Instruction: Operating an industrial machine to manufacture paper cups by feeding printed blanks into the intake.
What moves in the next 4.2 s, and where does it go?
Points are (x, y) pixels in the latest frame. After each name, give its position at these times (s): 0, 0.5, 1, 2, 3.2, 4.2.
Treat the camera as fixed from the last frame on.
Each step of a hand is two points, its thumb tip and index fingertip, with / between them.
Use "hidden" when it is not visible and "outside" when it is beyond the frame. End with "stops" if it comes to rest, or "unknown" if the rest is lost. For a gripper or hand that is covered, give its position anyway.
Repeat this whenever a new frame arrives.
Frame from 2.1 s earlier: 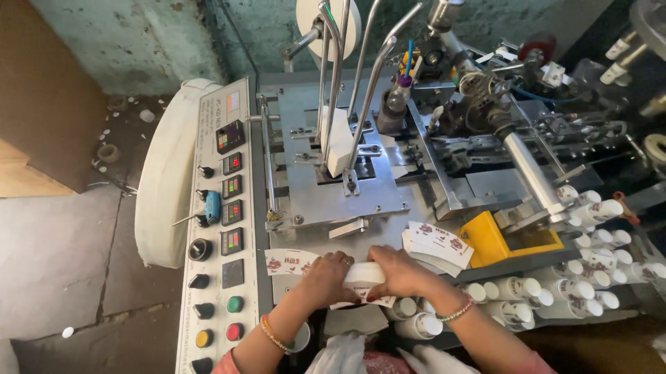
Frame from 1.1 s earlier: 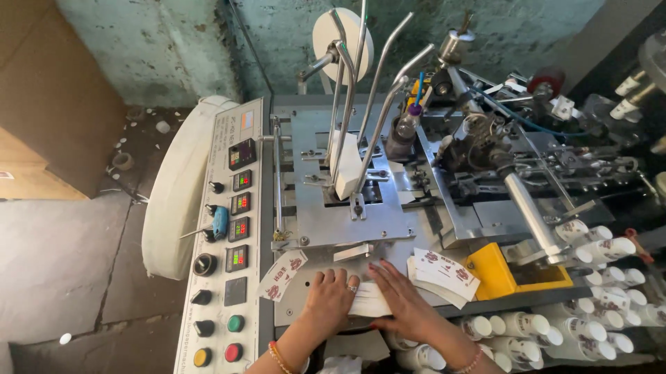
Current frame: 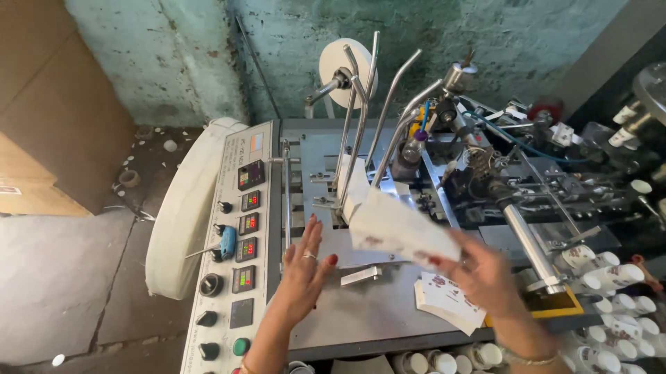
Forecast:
stack of printed paper cup blanks: (401, 231) (378, 97) (353, 169) hidden hidden hidden
stack of printed paper cup blanks: (447, 301) (447, 301) (441, 304) (418, 332) (407, 334) (411, 349)
left hand: (337, 260)/(322, 223) (320, 274)/(318, 271) (339, 210)/(337, 218) (402, 349)/(398, 348) (390, 330)/(384, 322) outside/(388, 368)
right hand: (436, 255)/(434, 226) (380, 131)/(381, 132) (426, 285)/(428, 278) (428, 352)/(430, 332) (413, 322)/(407, 307) (421, 370)/(419, 345)

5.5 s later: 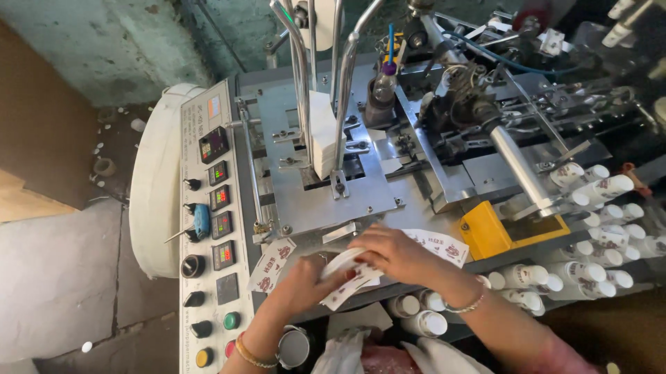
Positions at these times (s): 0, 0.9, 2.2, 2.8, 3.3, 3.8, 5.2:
stack of printed paper cup blanks: (349, 272) (415, 273) (398, 334) (338, 268) (370, 266) (373, 281) (297, 31)
left hand: (349, 278)/(339, 268) (369, 285)/(358, 289) (394, 346)/(389, 339) (338, 281)/(320, 257) (353, 283)/(353, 270) (350, 282)/(353, 269) (332, 331)/(330, 328)
right hand: (358, 266)/(352, 249) (429, 288)/(425, 278) (416, 336)/(405, 327) (349, 288)/(338, 247) (384, 272)/(374, 256) (387, 295)/(369, 265) (312, 65)/(329, 66)

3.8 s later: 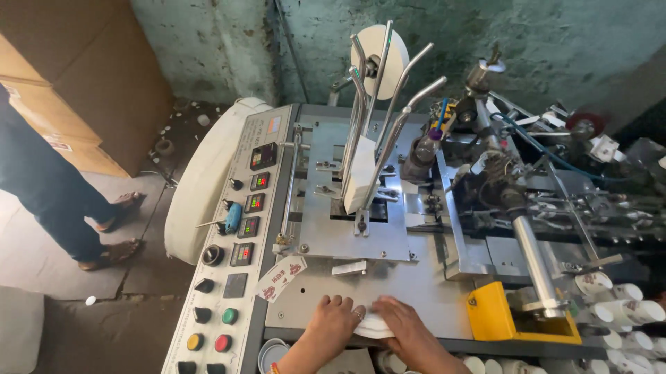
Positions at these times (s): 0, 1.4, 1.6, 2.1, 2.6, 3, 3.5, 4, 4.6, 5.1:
stack of printed paper cup blanks: (373, 325) (370, 85) (351, 166) hidden hidden hidden hidden hidden hidden hidden
thick stack of printed paper cup blanks: (352, 363) (352, 363) (352, 363) outside outside outside outside outside outside (416, 304)
left hand: (350, 319)/(357, 306) (320, 356)/(319, 354) outside outside outside outside outside outside outside/(300, 366) (386, 290)/(381, 293)
right hand: (382, 344)/(373, 308) (374, 114)/(388, 118) (359, 195)/(366, 188) outside outside outside outside outside outside (424, 343)/(415, 291)

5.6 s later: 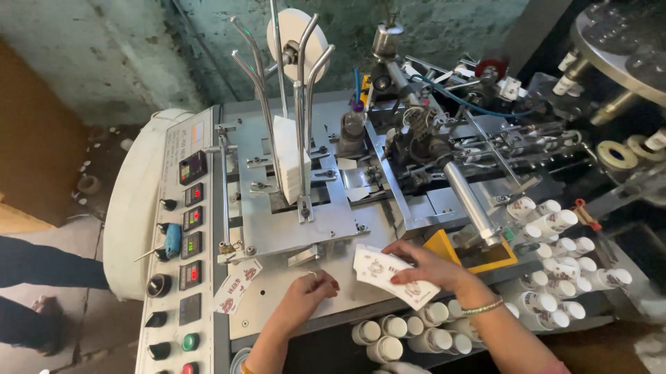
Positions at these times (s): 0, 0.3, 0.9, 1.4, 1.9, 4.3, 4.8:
thin bunch of printed paper cup blanks: hidden hidden (399, 237) (362, 286) hidden hidden (333, 330)
left hand: (329, 282)/(333, 284) (387, 300)/(392, 300) (351, 286)/(358, 295) (347, 303)/(355, 304) (342, 371)/(335, 363) unknown
right hand: (393, 284)/(386, 252) (399, 267)/(402, 250) (404, 266)/(410, 251) (379, 301)/(384, 295) (358, 362)/(355, 349) (352, 348)/(355, 342) (348, 341)/(339, 333)

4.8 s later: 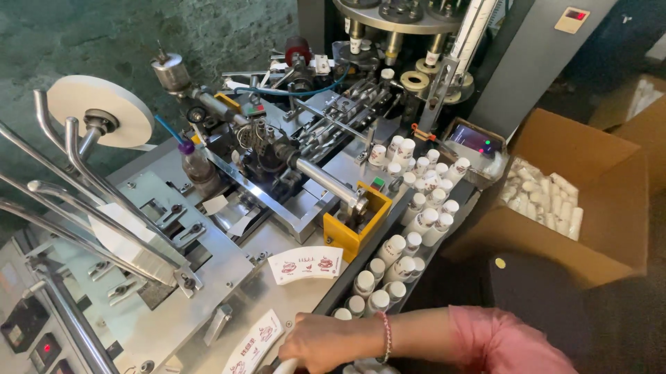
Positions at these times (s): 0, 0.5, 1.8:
thin bunch of printed paper cup blanks: (285, 367) (241, 365) (292, 357)
right hand: (304, 365)/(292, 365) (247, 355)/(238, 349) (307, 366)/(303, 346)

